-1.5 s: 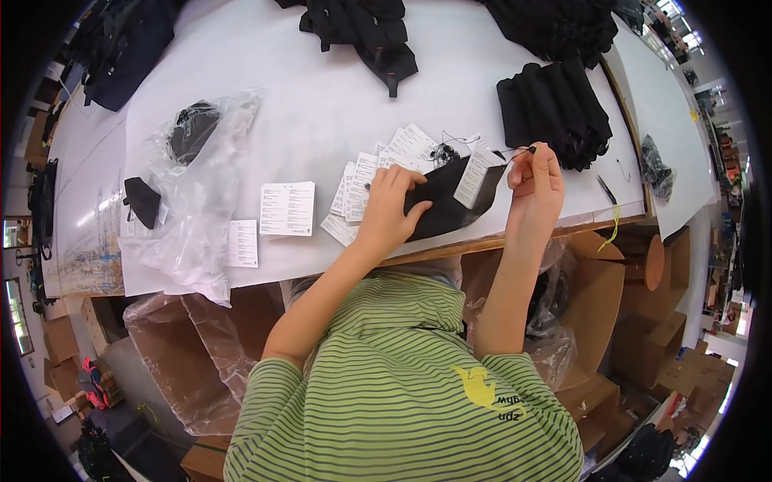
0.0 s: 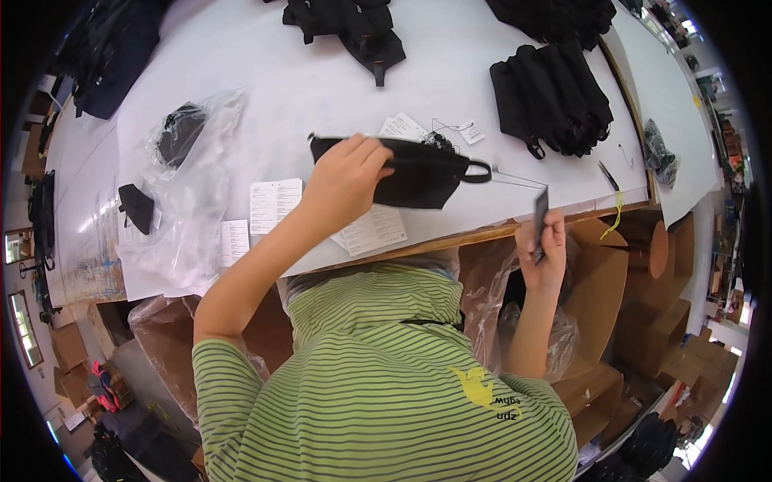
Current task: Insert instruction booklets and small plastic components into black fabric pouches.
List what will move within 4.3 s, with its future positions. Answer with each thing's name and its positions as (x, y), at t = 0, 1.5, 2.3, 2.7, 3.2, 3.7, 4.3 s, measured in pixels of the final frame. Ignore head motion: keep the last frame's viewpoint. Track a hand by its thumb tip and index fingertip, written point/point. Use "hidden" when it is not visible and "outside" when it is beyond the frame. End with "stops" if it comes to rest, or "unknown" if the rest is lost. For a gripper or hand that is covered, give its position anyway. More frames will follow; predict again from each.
black zip pouch: (404, 172) (409, 302) (403, 279) (419, 277) (440, 239) (328, 183) (380, 217)
white instruction booklet: (540, 223) (479, 227) hidden hidden hidden hidden hidden
small white plastic packet: hidden (467, 166) (467, 166) (461, 190) (449, 233) hidden hidden
left hand: (385, 173)/(384, 163) (389, 311)/(388, 294) (433, 231)/(424, 228) (468, 169)/(467, 158) (427, 221)/(432, 192) (329, 198)/(328, 176) (386, 234)/(386, 205)
right hand: (549, 232)/(542, 199) (483, 228)/(472, 242) (432, 303)/(438, 290) (450, 302)/(457, 293) (472, 266)/(476, 253) (397, 225)/(392, 214) (412, 156)/(417, 146)

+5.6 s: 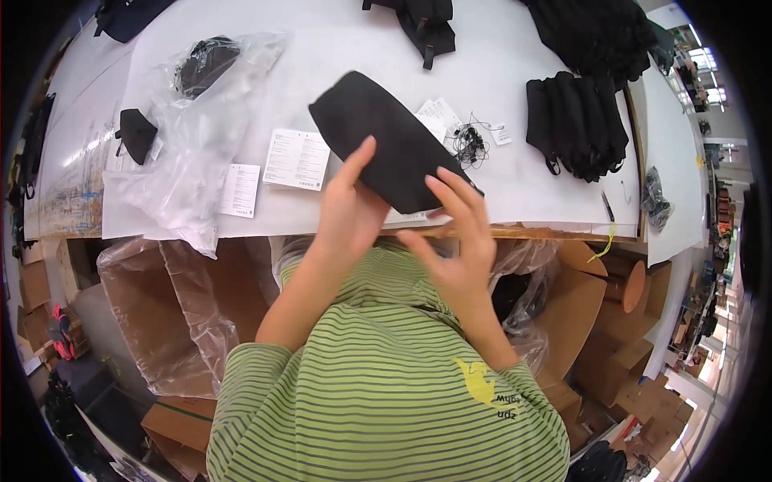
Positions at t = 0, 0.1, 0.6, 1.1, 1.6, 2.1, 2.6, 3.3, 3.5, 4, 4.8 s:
black zip pouch: (388, 142) (400, 145) (424, 167) (640, 124) (629, 115) stops
bunch of black pouches: (420, 19) (420, 19) (420, 19) (420, 19) (420, 19) (420, 19) (420, 19) (406, 1) (411, 5) (389, 35) (404, 39)
black pouch with loop: hidden hidden hidden hidden hidden hidden hidden hidden hidden (343, 32) (348, 85)
left hand: (366, 140)/(389, 128) (381, 148)/(406, 138) (388, 154)/(383, 142) (465, 452)/(510, 442) (392, 433)/(448, 443) (384, 157)/(366, 123) (349, 115)/(338, 94) outside outside (345, 30)/(333, 24) (381, 141)/(387, 123)
right hand: (422, 223)/(442, 185) (419, 209)/(436, 172) (473, 180)/(477, 163) (647, 160)/(644, 158) (639, 138)/(649, 148) (498, 128)/(507, 125) (507, 129)/(511, 129) outside/(458, 0) outside (403, 33)/(426, 22) (453, 140)/(455, 137)

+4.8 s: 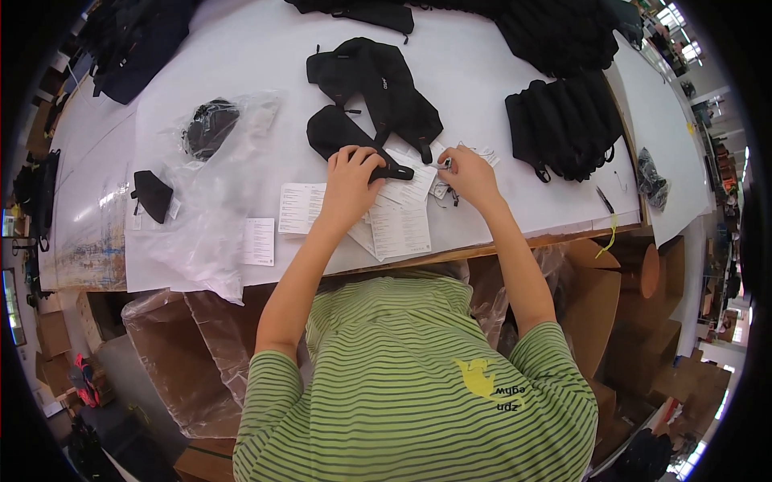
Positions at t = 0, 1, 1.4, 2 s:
thin black tag string: (444, 165) (508, 98) (523, 120) (438, 214)
left hand: (380, 183)/(382, 166) (399, 205)/(400, 181) (389, 229)/(371, 209) (379, 202)/(394, 187)
right hand: (445, 170)/(447, 167) (522, 107)/(522, 107) (541, 116)/(534, 114) (441, 213)/(434, 216)

